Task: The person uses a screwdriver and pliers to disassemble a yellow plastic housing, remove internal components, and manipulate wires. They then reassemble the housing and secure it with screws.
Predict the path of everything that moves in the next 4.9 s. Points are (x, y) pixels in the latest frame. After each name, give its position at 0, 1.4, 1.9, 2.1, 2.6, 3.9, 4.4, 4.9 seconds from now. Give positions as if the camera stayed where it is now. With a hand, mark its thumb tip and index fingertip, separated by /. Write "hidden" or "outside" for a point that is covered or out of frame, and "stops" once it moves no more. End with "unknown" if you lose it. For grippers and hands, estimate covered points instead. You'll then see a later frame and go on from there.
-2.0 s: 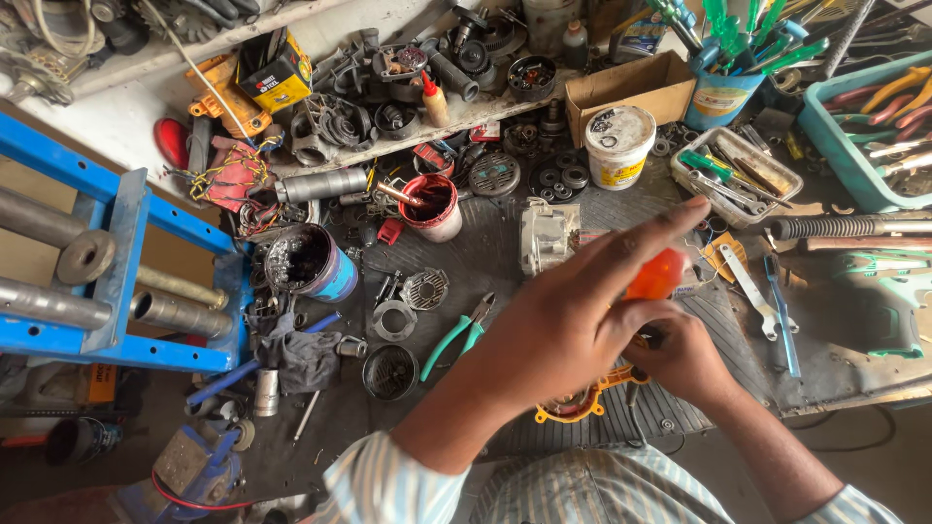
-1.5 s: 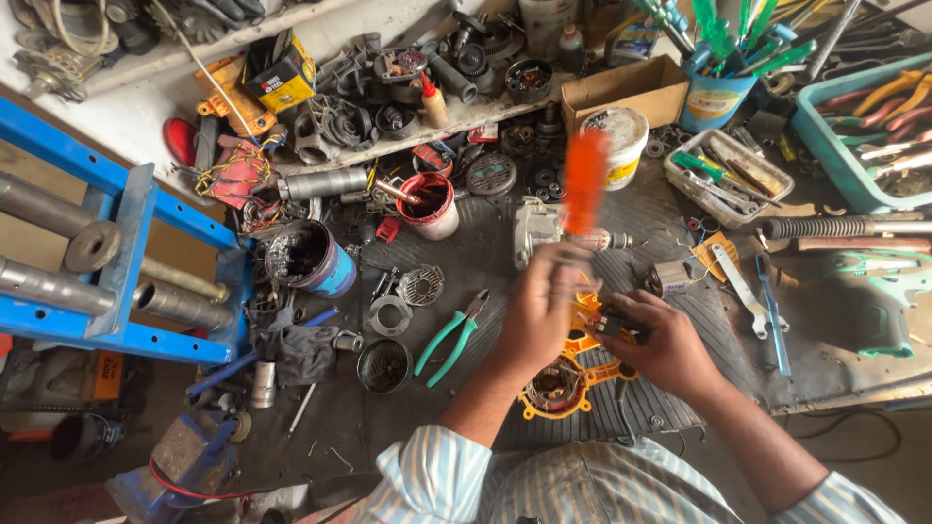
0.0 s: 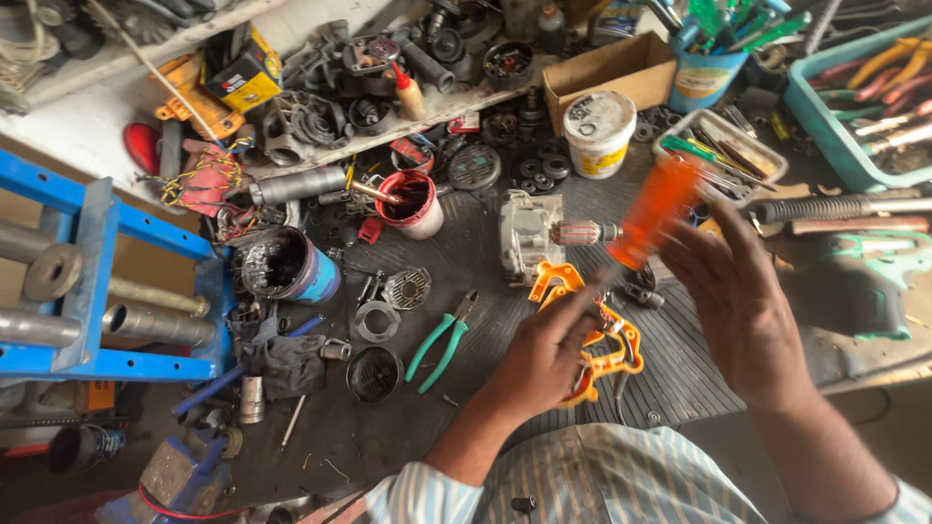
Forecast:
orange-handled screwdriver: (638, 240) (784, 367) (780, 366) (779, 371) (777, 383) (637, 312) (640, 333) (639, 280)
yellow plastic motor housing: (594, 357) (576, 380) (575, 380) (574, 381) (576, 383) (566, 390) (555, 397) (554, 383)
left hand: (590, 326)/(599, 284) (610, 357)/(607, 331) (610, 355)/(601, 331) (610, 354)/(602, 334) (609, 357)/(602, 335) (603, 336)/(603, 314) (592, 338)/(589, 321) (581, 324)/(574, 313)
right hand: (758, 308)/(713, 225) (914, 367)/(800, 395) (904, 364)/(797, 395) (906, 375)/(799, 402) (898, 392)/(791, 417) (720, 305)/(708, 349) (724, 311)/(665, 331) (658, 261)/(674, 237)

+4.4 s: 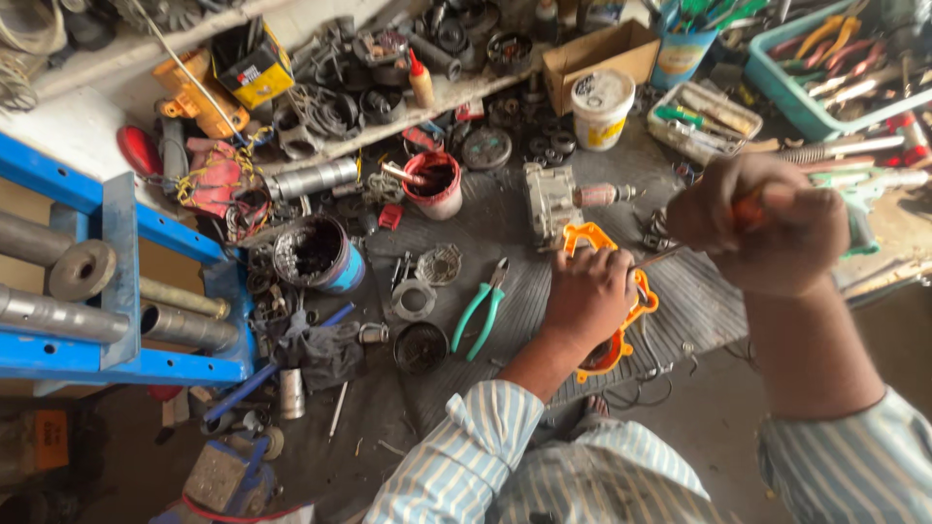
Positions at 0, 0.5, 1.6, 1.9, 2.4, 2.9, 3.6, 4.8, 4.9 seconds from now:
orange-handled screwdriver: (728, 221) (718, 181) (728, 182) (733, 181) (725, 183) (601, 301) (661, 220) (772, 218) (760, 220)
yellow plastic motor housing: (609, 332) (604, 321) (617, 320) (618, 321) (612, 317) (607, 324) (604, 319) (608, 308) (607, 310)
left hand: (631, 277)/(627, 263) (619, 267)/(611, 258) (628, 269)/(621, 255) (626, 271)/(619, 262) (626, 271)/(621, 253) (625, 273)/(619, 265) (623, 277)/(613, 262) (599, 248)/(606, 245) (597, 254)/(611, 256)
right hand: (807, 181)/(748, 217) (738, 158)/(743, 142) (764, 112)/(726, 165) (769, 155)/(740, 161) (825, 164)/(722, 173) (645, 288)/(638, 248) (633, 254)/(635, 227) (909, 196)/(760, 234) (894, 197)/(737, 229)

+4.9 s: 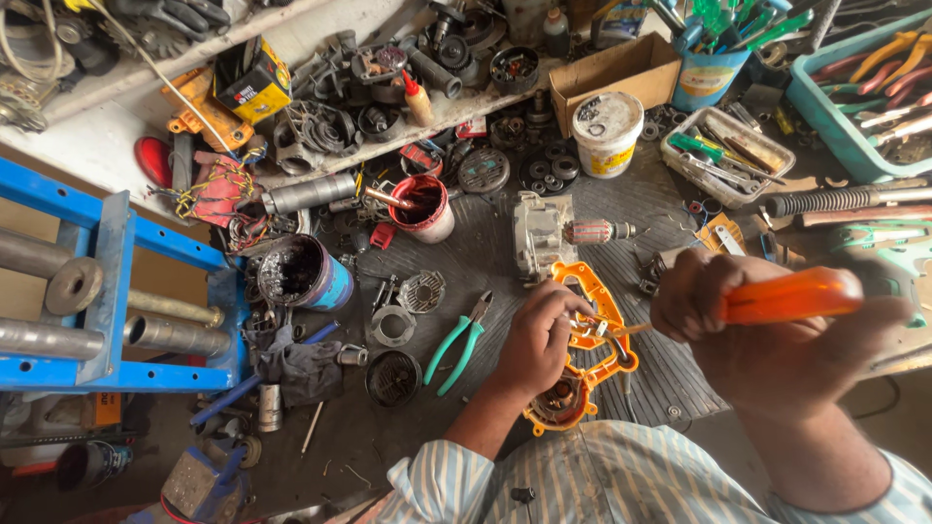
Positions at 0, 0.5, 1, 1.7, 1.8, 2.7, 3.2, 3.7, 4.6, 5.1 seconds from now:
orange-handled screwdriver: (743, 306) (679, 281) (674, 276) (652, 262) (654, 261) (650, 259) (644, 250) (638, 266) (666, 279) (646, 260)
yellow plastic motor housing: (575, 373) (577, 378) (580, 377) (576, 343) (579, 344) (578, 347) (573, 348) (572, 349) (576, 362) (578, 362)
left hand: (572, 309)/(587, 312) (599, 337)/(606, 325) (594, 335)/(605, 323) (604, 368)/(586, 342) (616, 380)/(584, 342) (605, 385)/(585, 371) (608, 377)/(587, 365) (599, 374)/(577, 359) (596, 361)/(584, 317) (599, 353)/(587, 302)
right hand: (912, 303)/(716, 312) (785, 253)/(665, 306) (768, 260)/(655, 304) (682, 230)/(672, 214) (686, 239)/(676, 225) (691, 210)/(657, 232) (701, 196)/(661, 206) (694, 223)/(646, 234) (706, 277)/(666, 244) (694, 236)/(654, 222)

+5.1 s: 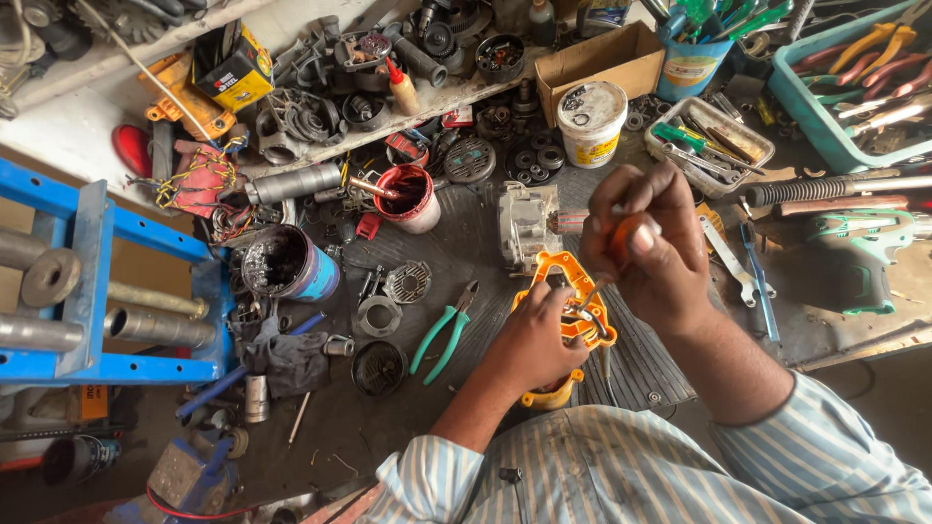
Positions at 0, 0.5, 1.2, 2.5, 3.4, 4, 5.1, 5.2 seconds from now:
orange-handled screwdriver: (620, 247) (592, 221) (597, 264) (612, 247) (618, 280) stops
yellow plastic motor housing: (561, 349) (555, 354) (550, 374) (549, 377) (522, 356) stops
left hand: (581, 341)/(570, 290) (579, 355)/(567, 299) (573, 359)/(563, 318) (537, 323)/(537, 317) (492, 315)/(485, 322) (453, 376)/(453, 385) (452, 384)/(461, 412) (450, 388)/(460, 409)
right hand: (668, 224)/(630, 210) (640, 187)/(601, 195) (552, 293)/(543, 263) (648, 282)/(632, 254) (513, 324)/(505, 305) (477, 380)/(472, 351) (465, 417)/(466, 393) (470, 415)/(471, 391)

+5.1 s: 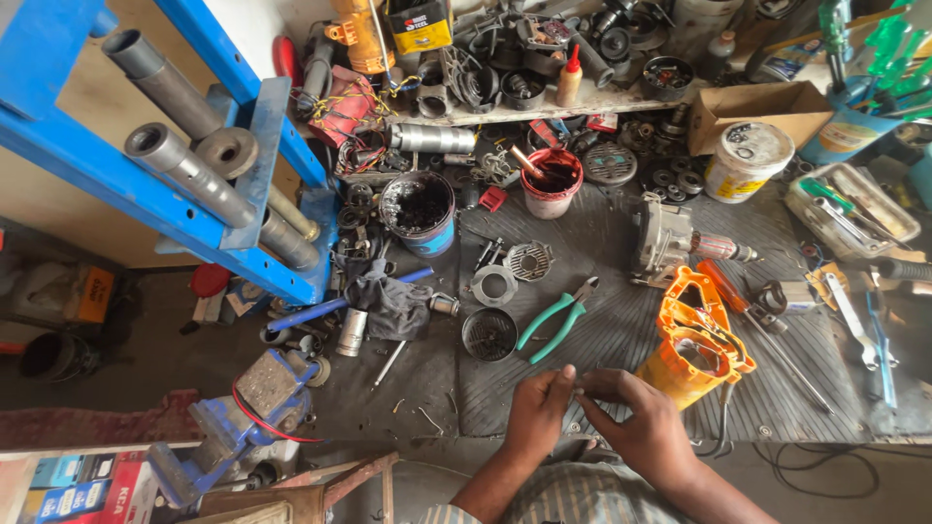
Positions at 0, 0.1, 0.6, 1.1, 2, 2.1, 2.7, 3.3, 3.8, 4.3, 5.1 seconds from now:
yellow plastic motor housing: (693, 357) (693, 357) (693, 357) (693, 357) (696, 356) (697, 355) (688, 351) (699, 381) (699, 364) (668, 374) (706, 367)
small black trigger switch: hidden hidden hidden hidden hidden hidden hidden hidden (690, 350) (662, 392) hidden
left hand: (570, 370)/(568, 400) (569, 372)/(568, 397) (551, 373)/(567, 379) (481, 332)/(496, 316) (695, 421)/(640, 317) (691, 419)/(636, 320) (641, 391)/(630, 327) (700, 354)/(715, 341) (682, 358)/(677, 360) (663, 371)/(652, 362) (679, 419)/(707, 325)
right hand: (585, 404)/(592, 381) (588, 404)/(594, 380) (580, 405)/(580, 373) (639, 438)/(643, 424) (716, 340)/(724, 336) (716, 341)/(725, 340) (710, 364)/(705, 325) (705, 367)/(679, 356) (699, 360)/(676, 351) (696, 426)/(678, 418) (701, 427)/(690, 409)

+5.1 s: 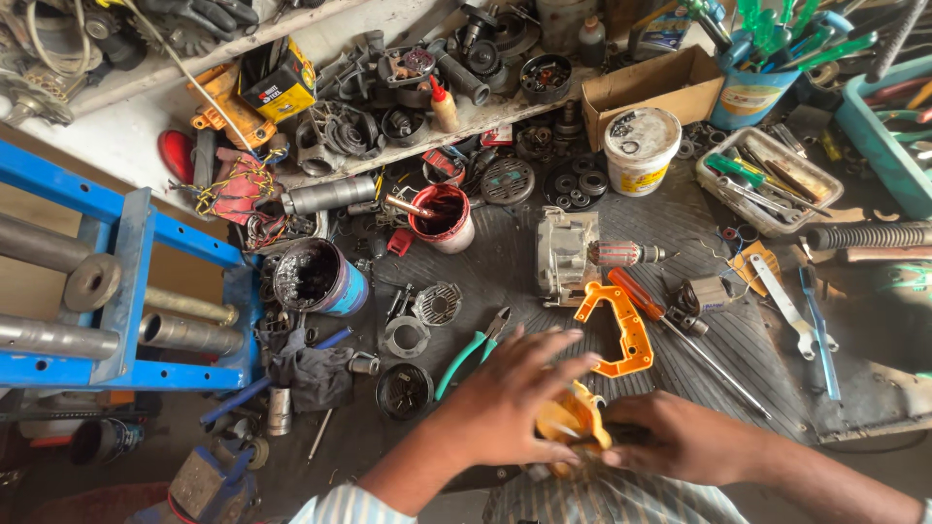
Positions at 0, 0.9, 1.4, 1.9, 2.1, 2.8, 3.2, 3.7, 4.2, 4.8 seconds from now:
yellow plastic motor housing: (571, 419) (573, 401) (571, 410) (576, 391) (571, 390) (567, 371) (566, 378) (562, 385) (565, 390) (582, 402)
teal-handled pliers: (475, 346) (475, 346) (475, 346) (475, 346) (485, 343) (520, 384) (541, 377) (541, 392) (484, 366) (488, 338)
small black trigger switch: hidden (548, 425) (576, 370) (581, 384) (579, 380) (575, 327) (561, 346) (550, 361) (512, 366) hidden
left hand: (573, 467)/(585, 361) (563, 443)/(551, 405) (587, 386)/(552, 339) (465, 367)/(445, 342) (491, 384)/(464, 344) (492, 407)/(494, 361) (524, 396)/(514, 346) (530, 405)/(520, 373) (501, 375)/(488, 349) (490, 359)/(476, 325)
right hand: (607, 466)/(606, 441) (652, 413)/(626, 370) (594, 404)/(574, 326) (626, 400)/(619, 377) (628, 395)/(616, 374) (603, 364)/(603, 348) (600, 375)/(596, 358) (594, 390)/(592, 370) (607, 396)/(607, 346) (646, 418)/(626, 386)

